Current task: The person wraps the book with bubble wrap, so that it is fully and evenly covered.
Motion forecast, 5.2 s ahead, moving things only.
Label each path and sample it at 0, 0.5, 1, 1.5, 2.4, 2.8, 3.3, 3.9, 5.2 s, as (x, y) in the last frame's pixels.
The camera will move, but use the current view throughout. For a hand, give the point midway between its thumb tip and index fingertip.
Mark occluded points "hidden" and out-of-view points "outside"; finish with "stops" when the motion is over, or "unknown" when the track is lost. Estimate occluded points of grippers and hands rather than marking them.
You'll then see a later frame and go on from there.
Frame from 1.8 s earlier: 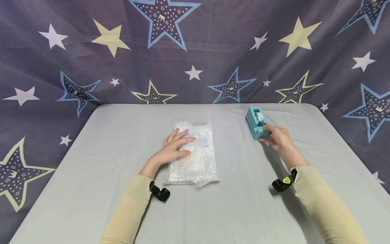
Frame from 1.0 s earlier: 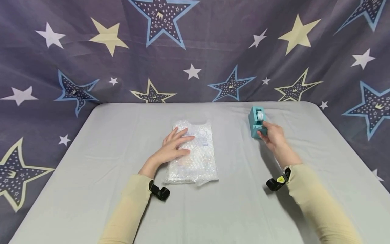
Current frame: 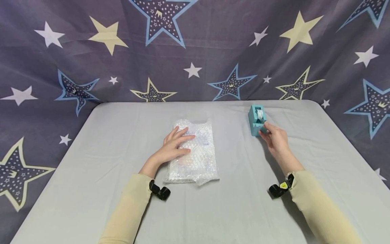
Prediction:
piece of clear tape: hidden hidden hidden hidden hidden hidden (259, 129) (260, 135) (216, 140)
right hand: (259, 125) (258, 128) (258, 128) (258, 133) (255, 131) (256, 132) (256, 132) (256, 135) (213, 141)

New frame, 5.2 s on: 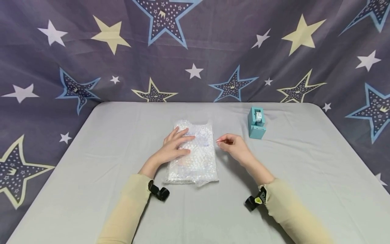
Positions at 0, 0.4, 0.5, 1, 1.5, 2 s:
piece of clear tape: (216, 142) (207, 141) (206, 140) (199, 138) (198, 139) hidden
right hand: (214, 143) (203, 141) (202, 140) (195, 138) (194, 139) unknown

